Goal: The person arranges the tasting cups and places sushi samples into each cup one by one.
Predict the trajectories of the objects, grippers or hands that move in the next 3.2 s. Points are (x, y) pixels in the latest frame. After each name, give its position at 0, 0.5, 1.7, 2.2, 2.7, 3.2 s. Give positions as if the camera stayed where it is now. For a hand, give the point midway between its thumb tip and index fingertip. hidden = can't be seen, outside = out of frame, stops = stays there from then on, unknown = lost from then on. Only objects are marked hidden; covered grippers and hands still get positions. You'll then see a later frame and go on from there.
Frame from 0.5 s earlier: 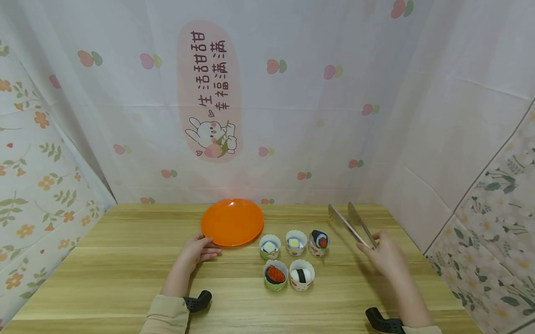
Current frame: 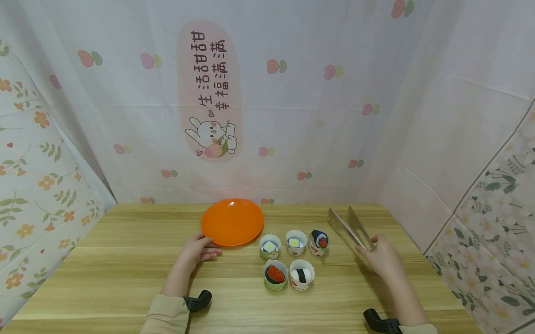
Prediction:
right hand: (368, 245) (369, 246) (363, 253) (362, 254) (362, 252) (369, 245)

